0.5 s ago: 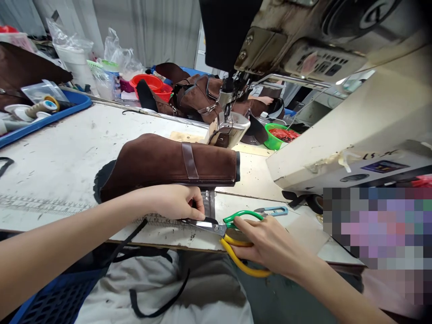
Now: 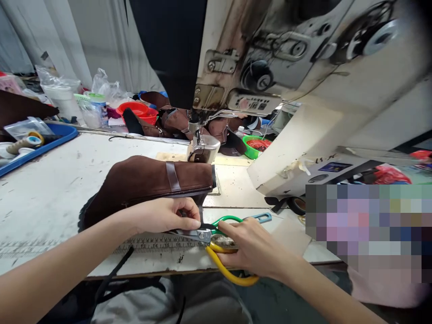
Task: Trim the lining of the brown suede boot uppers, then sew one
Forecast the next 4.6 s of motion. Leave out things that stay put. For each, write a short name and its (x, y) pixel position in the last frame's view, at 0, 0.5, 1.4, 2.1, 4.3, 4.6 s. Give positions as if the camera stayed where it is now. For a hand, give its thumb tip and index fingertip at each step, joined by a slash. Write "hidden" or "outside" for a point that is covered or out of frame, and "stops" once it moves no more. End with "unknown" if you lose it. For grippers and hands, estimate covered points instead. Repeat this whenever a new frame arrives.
scissors with green and yellow handles: (213, 238) (201, 239) (198, 244) (192, 242) (183, 208) (159, 222)
brown suede boot upper: (152, 184) (150, 185) (153, 191) (158, 196) (144, 279) (119, 294)
left hand: (202, 226)/(195, 227) (211, 217)/(205, 220) (144, 209)/(147, 220) (143, 220)/(147, 229) unknown
right hand: (220, 247)/(229, 243) (204, 254)/(211, 246) (206, 258)/(205, 248) (192, 254)/(198, 251) (171, 230)/(188, 221) (167, 242)/(169, 232)

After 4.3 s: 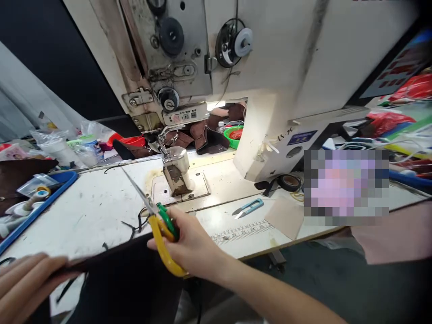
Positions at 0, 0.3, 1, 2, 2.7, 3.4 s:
scissors with green and yellow handles: (158, 219) (152, 235) (218, 230) (200, 231) (179, 239) (165, 246)
brown suede boot upper: (125, 288) (124, 308) (166, 280) (152, 297) (125, 323) outside
black lining strip: hidden hidden hidden (166, 245) (139, 253) (106, 269)
right hand: (149, 241)/(164, 229) (163, 252)/(162, 242) (225, 229)/(228, 226) (210, 225)/(209, 219) (190, 234)/(188, 229) (170, 234)/(171, 236)

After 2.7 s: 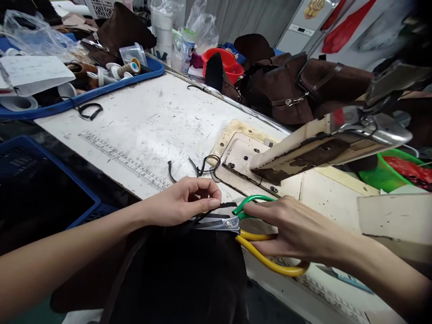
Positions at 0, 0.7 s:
scissors with green and yellow handles: (240, 225) (222, 216)
brown suede boot upper: (175, 274) (160, 278)
black lining strip: (209, 211) (173, 195)
left hand: (225, 200)/(217, 207) (197, 152)/(199, 162)
right hand: (258, 234)/(267, 233) (236, 212)/(238, 216)

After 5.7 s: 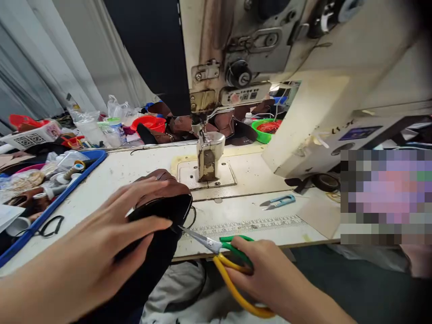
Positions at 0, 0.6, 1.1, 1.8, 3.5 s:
scissors with green and yellow handles: (220, 249) (206, 251) (213, 242) (196, 237) (182, 222)
brown suede boot upper: hidden (141, 249) (169, 255) (156, 255) hidden
right hand: (231, 266)/(238, 264) (213, 271)/(217, 265) (222, 260)/(231, 261) (203, 250)/(210, 252) (191, 226)/(198, 229)

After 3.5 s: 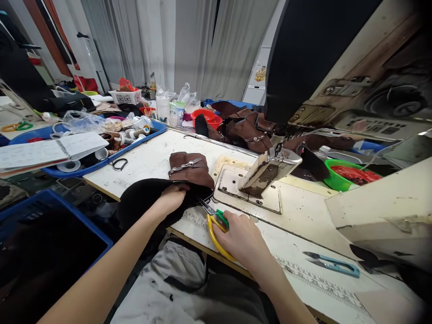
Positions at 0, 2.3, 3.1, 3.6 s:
scissors with green and yellow handles: (213, 216) hidden hidden (238, 170)
brown suede boot upper: hidden (179, 198) (163, 191) hidden

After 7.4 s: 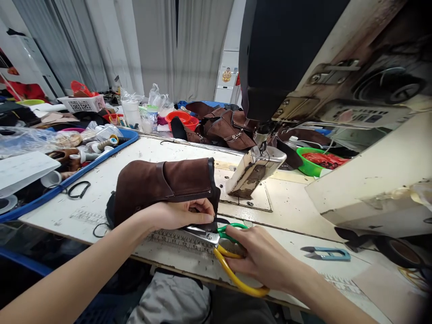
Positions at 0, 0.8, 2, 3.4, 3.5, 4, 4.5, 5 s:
scissors with green and yellow handles: (219, 241) (216, 248) (228, 262) (235, 288) (235, 289) (237, 288) (243, 205) (259, 183)
brown suede boot upper: (163, 189) (173, 191) (184, 195) (184, 205) (185, 205) (189, 206) (196, 208) (193, 209)
left hand: (218, 219)/(213, 218) (173, 216)/(166, 221) (183, 230)/(179, 227) (186, 233)/(181, 233) (188, 233)/(181, 234) (193, 233)/(186, 234) (209, 215)/(205, 193) (210, 194)/(213, 181)
right hand: (223, 255)/(236, 252) (227, 262)/(228, 252) (233, 280)/(235, 263) (245, 316)/(253, 308) (243, 316)/(254, 312) (243, 312)/(255, 312) (257, 224)/(256, 207) (252, 201)/(266, 199)

